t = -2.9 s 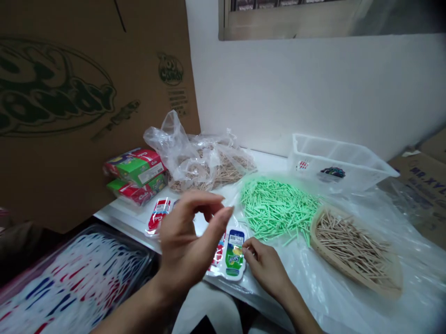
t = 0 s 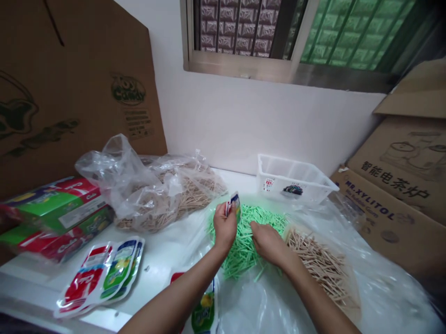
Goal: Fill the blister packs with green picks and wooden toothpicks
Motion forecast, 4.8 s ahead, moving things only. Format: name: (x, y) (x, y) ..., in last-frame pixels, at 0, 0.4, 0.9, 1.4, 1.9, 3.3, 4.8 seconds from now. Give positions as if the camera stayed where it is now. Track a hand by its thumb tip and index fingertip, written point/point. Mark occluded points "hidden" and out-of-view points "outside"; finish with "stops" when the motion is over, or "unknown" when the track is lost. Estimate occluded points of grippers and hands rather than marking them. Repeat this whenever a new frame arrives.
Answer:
red and green twin-bottle pack: hidden (238, 215) (227, 223) (226, 249) (226, 261) (222, 270) (231, 315)
bunch of green picks: hidden (249, 231) (254, 241) (252, 254) (248, 262) (247, 277) (241, 268)
right hand: (254, 236)/(249, 235) (256, 216)/(250, 221) (247, 241)/(241, 244) (252, 261)/(252, 264) (252, 274)/(251, 274) (251, 289)/(256, 291) (250, 268)/(246, 266)

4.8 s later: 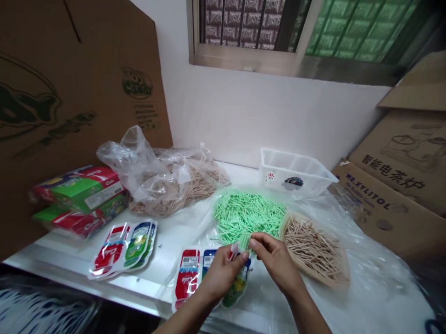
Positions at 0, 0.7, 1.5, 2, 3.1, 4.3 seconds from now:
red and green twin-bottle pack: (236, 276) (234, 277) (237, 278) (237, 281) (212, 258) (251, 248)
left hand: (250, 251)/(248, 261) (247, 249)/(249, 260) (250, 253)/(248, 265) (250, 256)/(249, 268) (227, 250)/(223, 246) (255, 248)/(256, 250)
right hand: (252, 241)/(249, 241) (254, 251)/(252, 245) (255, 243)/(254, 248) (253, 243)/(251, 244) (250, 220)/(248, 216) (319, 251)/(313, 248)

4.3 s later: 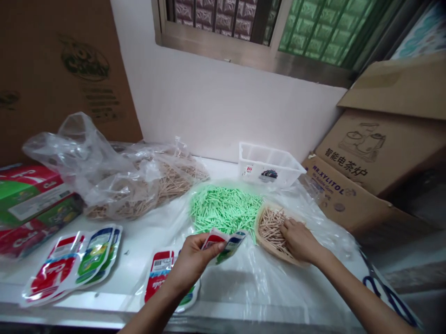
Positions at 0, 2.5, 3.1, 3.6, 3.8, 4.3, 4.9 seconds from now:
red and green twin-bottle pack: (223, 245) (245, 187) (242, 234) (231, 248) (236, 271) (218, 295) (217, 288)
bunch of wooden toothpicks: hidden hidden (259, 223) (246, 231) (241, 235) (227, 243) (227, 242)
left hand: (226, 244)/(228, 246) (247, 192)/(253, 193) (245, 230)/(241, 233) (227, 258)/(242, 246) (235, 263)/(241, 257) (229, 256)/(238, 258) (228, 254)/(236, 257)
right hand: (288, 238)/(283, 236) (267, 230)/(262, 230) (263, 231)/(257, 229) unknown

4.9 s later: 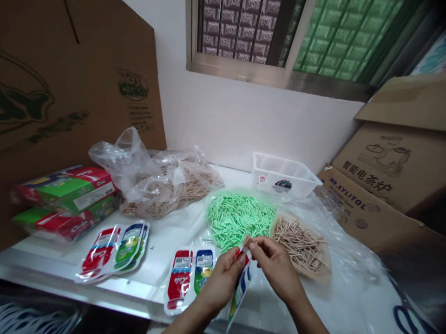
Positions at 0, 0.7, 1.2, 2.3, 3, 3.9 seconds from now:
red and green twin-bottle pack: (239, 283) (241, 285) (243, 285) (245, 289) (248, 279) (191, 261)
left hand: (249, 253)/(255, 257) (247, 254)/(252, 258) (246, 253)/(253, 254) (243, 255)/(254, 250) (243, 265)/(249, 271) (184, 244)/(190, 248)

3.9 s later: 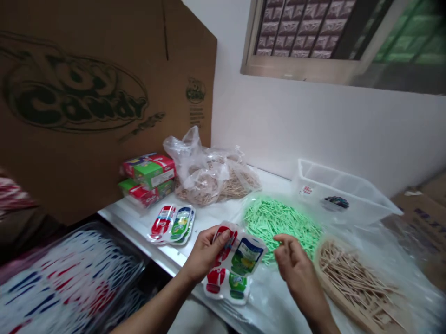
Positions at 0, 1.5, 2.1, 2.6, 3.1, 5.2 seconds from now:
red and green twin-bottle pack: (237, 252) (168, 218) stops
red and green twin-bottle pack: (227, 281) (229, 268) (249, 261) (253, 253) (268, 252) (358, 224)
left hand: (231, 234)/(234, 239) (217, 251)/(224, 245) (257, 243)/(257, 243) (262, 237)/(261, 240) (275, 240)/(272, 234) (351, 221)/(354, 224)

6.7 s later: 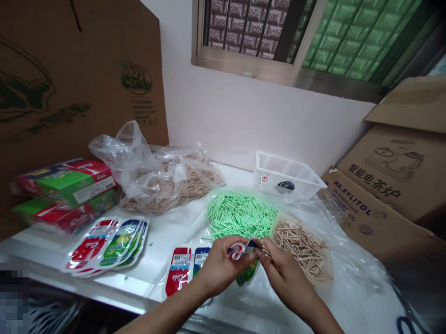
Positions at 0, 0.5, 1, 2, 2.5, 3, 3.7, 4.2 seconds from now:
red and green twin-bottle pack: (244, 260) (239, 257) (238, 267) (233, 275) (235, 279) (237, 281) (239, 282) (239, 285)
bunch of wooden toothpicks: (261, 249) (262, 253) (258, 262) (244, 244) (244, 245) (245, 245) stops
left hand: (250, 253)/(246, 260) (246, 255)/(237, 265) (229, 262)/(244, 265) (243, 257)/(239, 269) (244, 256)/(240, 269) (247, 256)/(243, 274) stops
right hand: (257, 252)/(253, 257) (262, 264)/(265, 275) (259, 273)/(268, 283) (249, 247)/(244, 241) (253, 254)/(254, 258) (253, 253)/(252, 257) (253, 251)/(253, 243) (252, 255)/(252, 257)

